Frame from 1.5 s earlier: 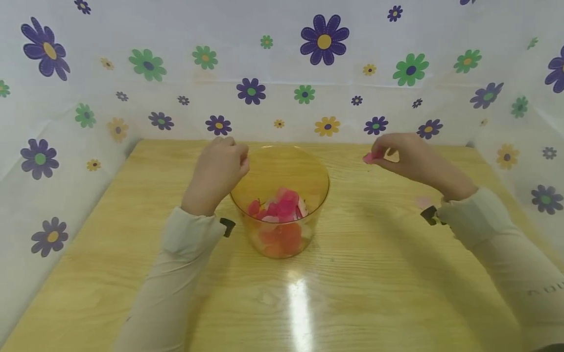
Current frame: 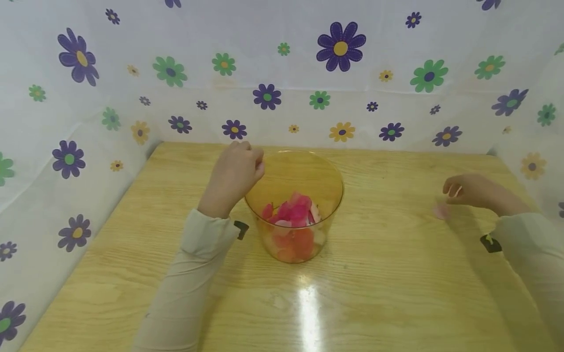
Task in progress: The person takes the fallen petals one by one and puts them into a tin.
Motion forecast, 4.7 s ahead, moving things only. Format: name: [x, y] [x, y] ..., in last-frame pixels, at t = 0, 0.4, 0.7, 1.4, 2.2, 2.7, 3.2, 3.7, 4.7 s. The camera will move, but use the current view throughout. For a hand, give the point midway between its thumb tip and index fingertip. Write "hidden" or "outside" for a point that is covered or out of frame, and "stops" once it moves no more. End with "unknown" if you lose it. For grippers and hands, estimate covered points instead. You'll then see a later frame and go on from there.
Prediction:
pale pink petal: [441, 211] [439, 210] [440, 211] [440, 207] [366, 162] [290, 176] hidden hidden hidden
clear amber plastic tub: [293, 206] [293, 206] [293, 206] [293, 206] [293, 206] [293, 206] [293, 206] [293, 206] [314, 188]
left hand: [252, 166] [251, 166] [252, 166] [252, 166] [251, 166] [251, 166] [252, 166] [251, 163] [275, 191]
right hand: [425, 196] [420, 207] [421, 209] [422, 208] [354, 167] [285, 178] [279, 182] [300, 175] [328, 189]

